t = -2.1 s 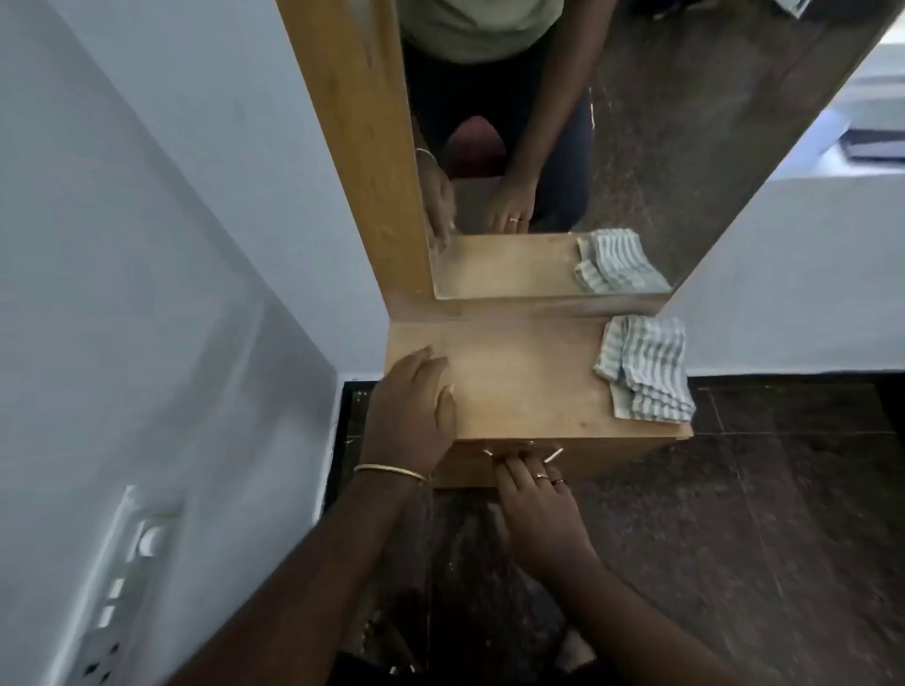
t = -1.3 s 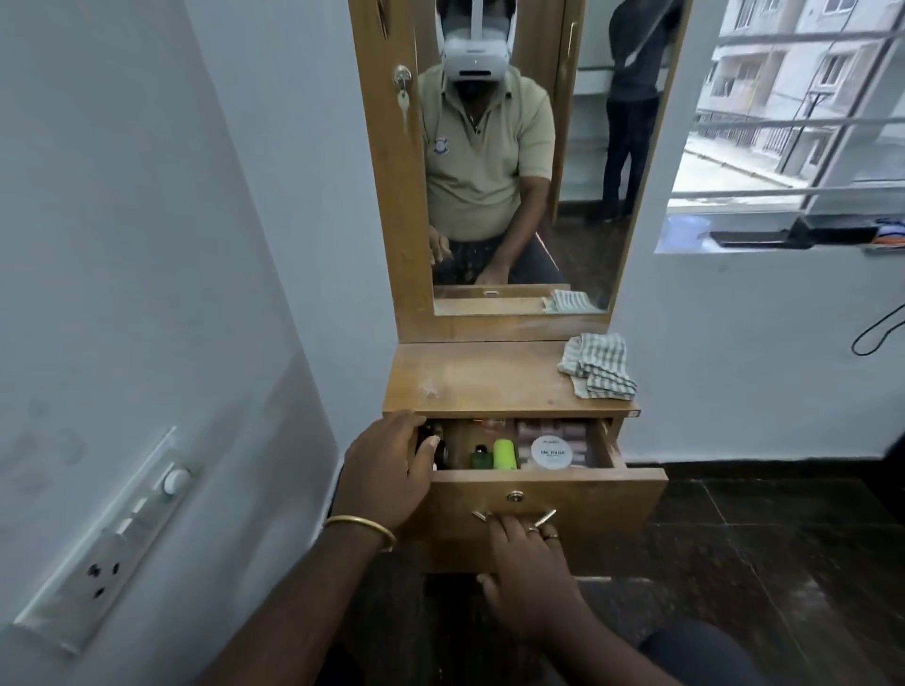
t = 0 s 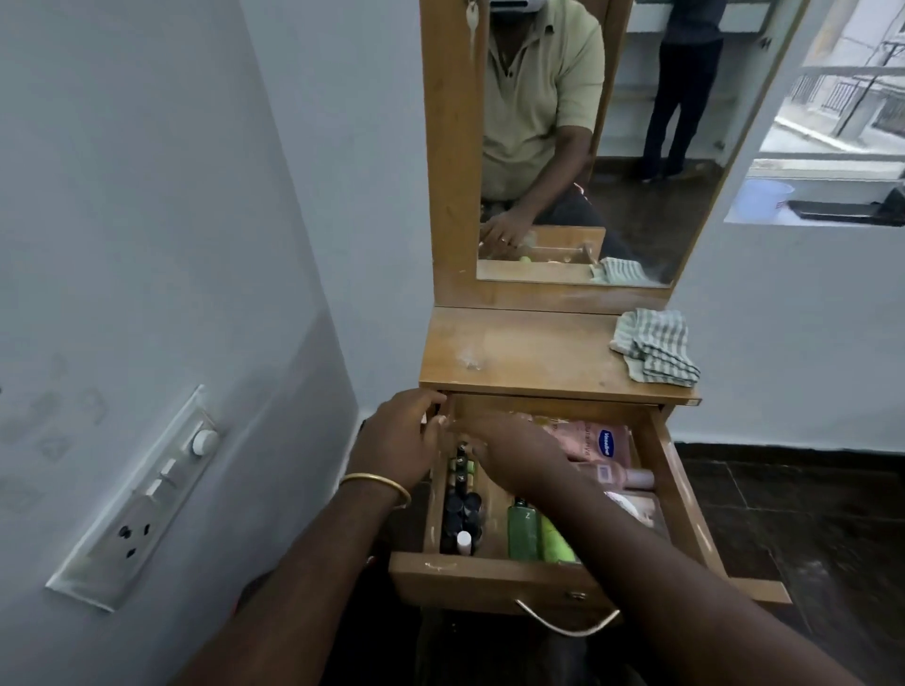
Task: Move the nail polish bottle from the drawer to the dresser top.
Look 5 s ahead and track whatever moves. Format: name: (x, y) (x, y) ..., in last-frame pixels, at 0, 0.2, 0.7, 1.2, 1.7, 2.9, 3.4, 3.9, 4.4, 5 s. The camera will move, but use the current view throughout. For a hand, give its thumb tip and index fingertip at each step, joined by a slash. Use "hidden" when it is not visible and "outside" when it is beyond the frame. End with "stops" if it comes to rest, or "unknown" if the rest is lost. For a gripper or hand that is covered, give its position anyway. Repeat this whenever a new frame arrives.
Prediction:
green nail polish bottle: (461, 457) (462, 456) (485, 420) (439, 396) (436, 400) (460, 296) stops
orange nail polish bottle: (461, 474) (461, 474) (461, 474) (461, 474) (468, 468) (483, 297) stops
beige nail polish bottle: hidden hidden hidden (460, 486) (460, 486) (460, 486) (460, 486) (460, 486) (469, 480) (465, 426)
left hand: (439, 416)/(444, 396) (428, 422)/(436, 403) (476, 428)/(480, 393) (449, 409)/(447, 388) (443, 413)/(442, 389) (468, 309)/(459, 290) (464, 313)/(451, 288) (453, 411)/(448, 395) (456, 454)/(461, 431) (476, 444)/(472, 419)
right hand: (476, 441)/(450, 419) (476, 442)/(445, 434) (494, 407)/(480, 408) (486, 430)/(469, 414) (477, 457)/(464, 450) (485, 282)/(477, 268) (501, 300)/(493, 264) (467, 469)/(466, 462) (475, 461)/(473, 469) (473, 398)/(469, 393)

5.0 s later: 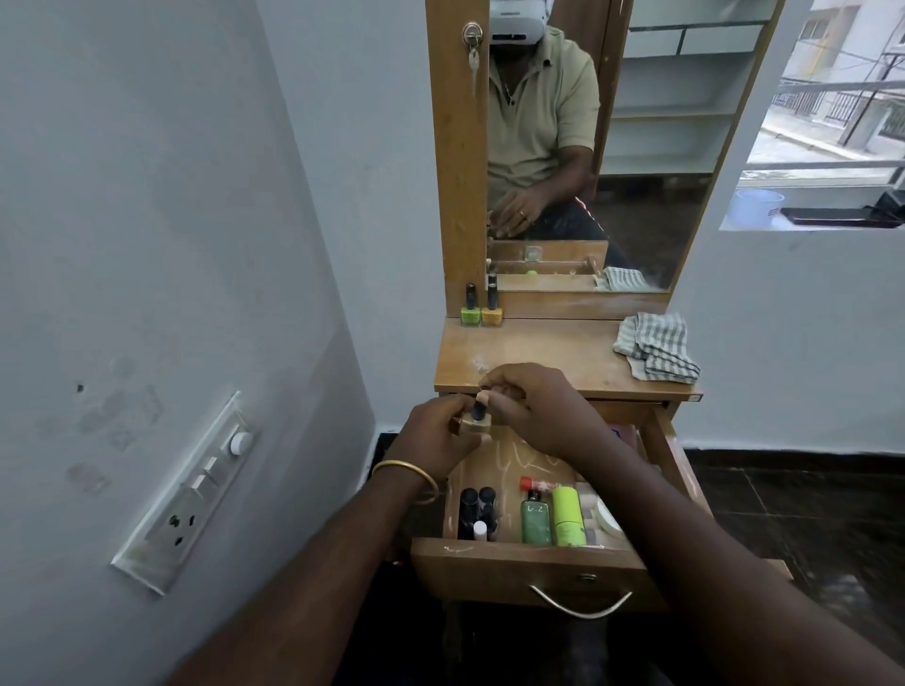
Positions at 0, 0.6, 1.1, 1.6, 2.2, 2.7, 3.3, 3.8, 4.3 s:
beige nail polish bottle: (477, 419) (469, 417) (464, 368) (468, 319) stops
clear nail polish bottle: (486, 498) (487, 498) (503, 400) (495, 320) stops
left hand: (488, 437)/(483, 415) (481, 438)/(475, 419) (473, 384)/(469, 366) (476, 330)/(463, 312) (480, 327)/(467, 311) (478, 326)/(462, 300) (466, 409)/(466, 389) (459, 445)/(459, 429) (461, 447)/(460, 431)
right hand: (483, 393)/(479, 390) (499, 498)/(469, 481) (507, 397)/(499, 378) (492, 312)/(496, 295) (488, 311)/(489, 295) (492, 315)/(496, 290) (473, 441)/(475, 428) (470, 494)/(472, 486) (471, 500)/(467, 488)

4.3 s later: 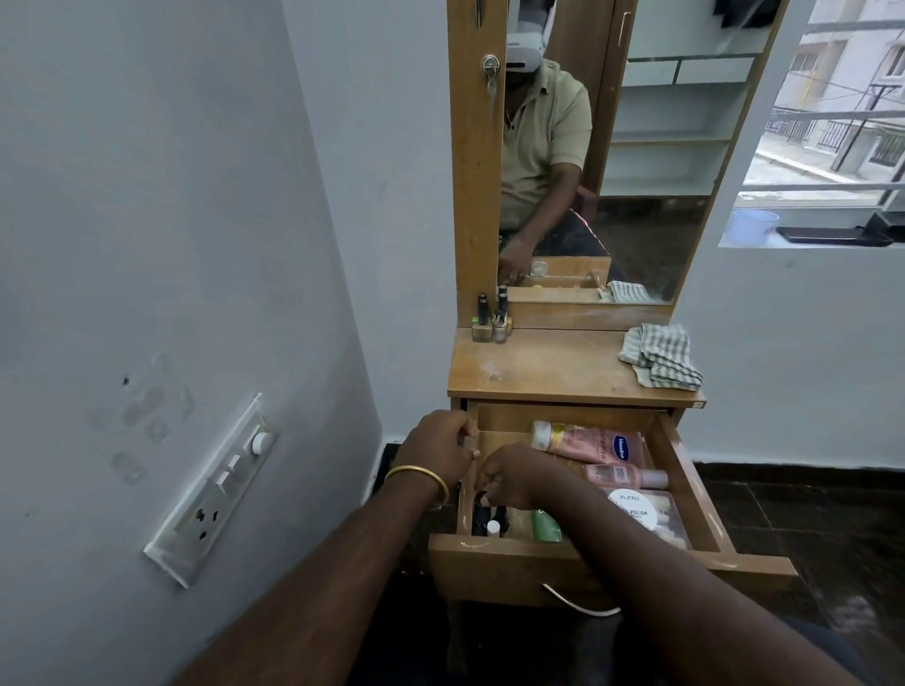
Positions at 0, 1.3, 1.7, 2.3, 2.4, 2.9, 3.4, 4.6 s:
dark nail polish bottle: (484, 502) (482, 417) (483, 416) (481, 346) (481, 341) stops
pale blue nail polish bottle: (501, 518) (501, 518) (500, 512) (511, 352) (507, 347) (500, 342) stops
left hand: (475, 448)/(474, 433) (491, 438)/(480, 421) (492, 434)/(481, 419) (490, 357)/(478, 346) (488, 350)/(478, 340) (494, 345)/(481, 337) (494, 341)/(479, 334) (473, 443)/(465, 421)
right hand: (484, 501)/(479, 490) (511, 424)/(503, 421) (503, 528)/(493, 515) (509, 344)/(515, 319) (504, 339)/(513, 315) (498, 334)/(503, 310) (498, 336)/(511, 305) (482, 506)/(485, 497)

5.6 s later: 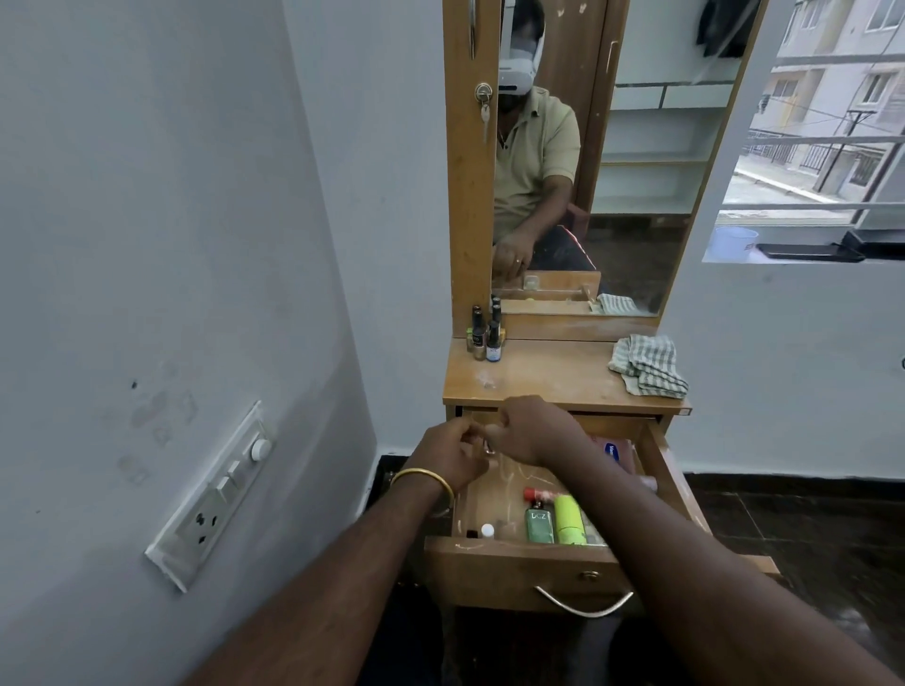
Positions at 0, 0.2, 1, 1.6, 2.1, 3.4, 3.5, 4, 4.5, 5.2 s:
brownish glitter nail polish bottle: (489, 447) (483, 432) (471, 427) (476, 360) (479, 351) stops
dark nail polish with white cap: (486, 532) (486, 532) (492, 517) (504, 359) (494, 349) stops
coral nail polish bottle: (472, 533) (472, 533) (472, 533) (472, 533) (472, 533) (472, 533) (472, 533) (489, 487) (486, 375) (487, 364)
left hand: (491, 459)/(486, 433) (490, 449)/(487, 434) (481, 443)/(469, 427) (484, 368)/(471, 366) (483, 361)/(475, 356) (464, 368)/(466, 406) (459, 374)/(470, 426) (467, 407)/(475, 415) (491, 386)/(487, 376) (487, 369)/(482, 361)
right hand: (486, 428)/(502, 437) (482, 416)/(493, 426) (491, 523)/(481, 507) (505, 352)/(506, 339) (497, 344)/(493, 333) (478, 505)/(476, 491) (477, 532)/(477, 519) (485, 487)/(488, 482) (497, 366)/(496, 359) (545, 484)/(549, 471)

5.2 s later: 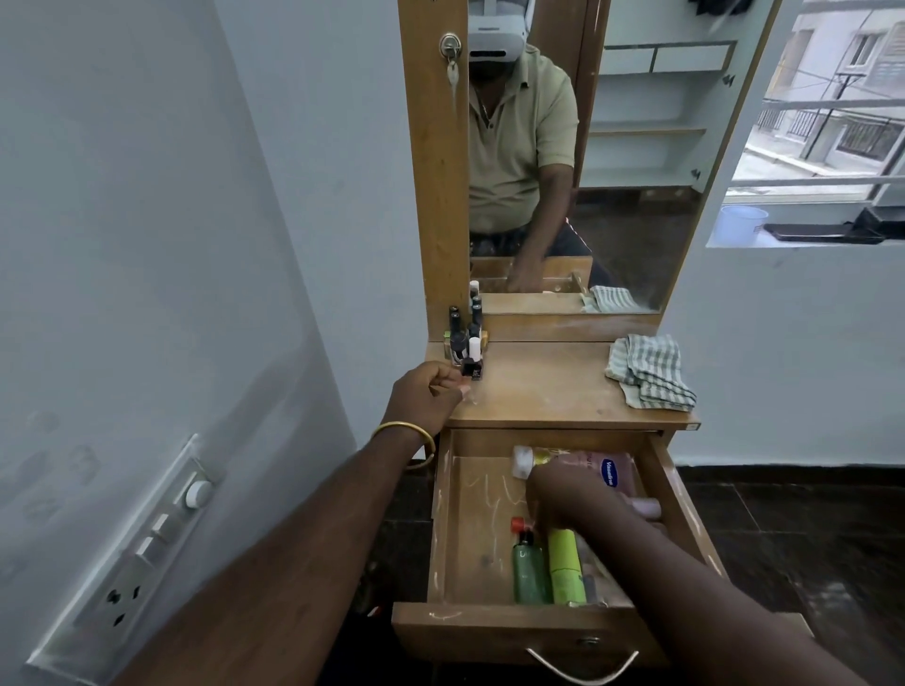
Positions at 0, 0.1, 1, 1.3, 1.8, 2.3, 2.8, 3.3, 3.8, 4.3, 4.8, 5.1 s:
pink lip balm with red cap: (526, 526) (527, 525) (484, 369) (478, 367) stops
clear green bottle with black cap: (530, 571) (530, 571) (530, 571) (530, 571) (530, 571) (530, 571) (530, 571) (522, 563) (498, 450) (457, 378) stops
left hand: (466, 387)/(460, 376) (463, 383)/(456, 372) (455, 382)/(452, 373) (453, 381)/(451, 373) (456, 383)/(451, 378) (429, 375)/(445, 425) (442, 429)/(452, 437) (475, 472)/(478, 442) (479, 464)/(481, 429) (454, 391)/(445, 371) (454, 391)/(444, 380) (456, 396)/(438, 369)
right hand: (535, 514)/(540, 496) (536, 515)/(539, 500) (480, 381)/(482, 367) (471, 376)/(478, 360) (472, 385)/(480, 364) (488, 441)/(498, 434) (506, 555)/(532, 528) (501, 559)/(510, 520) (491, 441)/(496, 423) (465, 378)/(476, 350) (470, 376)/(474, 357) (475, 381)/(481, 359)

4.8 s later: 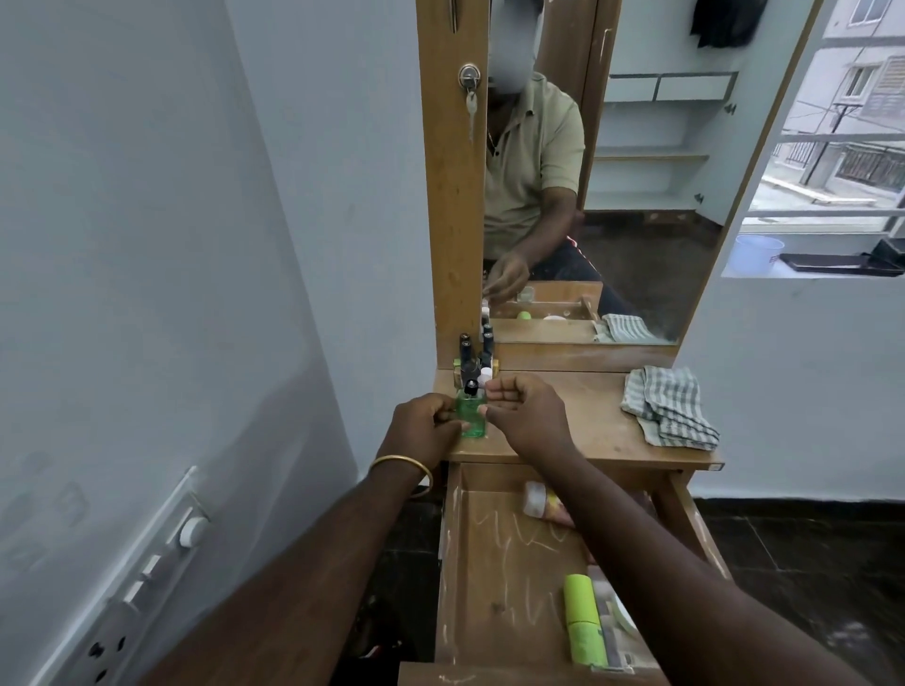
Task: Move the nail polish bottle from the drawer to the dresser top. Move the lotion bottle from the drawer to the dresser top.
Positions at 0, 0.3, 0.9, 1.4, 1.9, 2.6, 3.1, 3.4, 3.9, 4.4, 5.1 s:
lime yellow cylindrical bottle: (584, 620) (584, 620) (584, 620) (574, 607) (571, 503) (523, 363) stops
pink Vaseline lotion tube: (557, 506) (557, 506) (557, 506) (557, 506) (557, 506) (557, 506) (557, 506) (557, 506) (557, 506) (583, 505) (591, 502)
small pink lotion bottle: (636, 555) (636, 555) (636, 555) (636, 555) (636, 555) (636, 555) (636, 555) (636, 555) (636, 555) (636, 555) (615, 534)
left hand: (465, 424)/(455, 411) (467, 430)/(449, 400) (528, 526)/(490, 478) (551, 569)/(528, 522) (548, 538)/(531, 495) (518, 439)/(526, 418) (520, 443)/(529, 426) (538, 433)/(532, 426) (590, 488)/(570, 469) (572, 552)/(563, 530) (586, 559)/(582, 513)
right hand: (483, 409)/(487, 390) (488, 415)/(495, 392) (559, 595)/(571, 559) (569, 623)/(558, 551) (571, 509)/(577, 468) (521, 370)/(534, 337) (511, 366)/(523, 334) (529, 386)/(537, 357) (611, 458)/(606, 443) (636, 544)/(646, 541) (638, 532)/(630, 508)

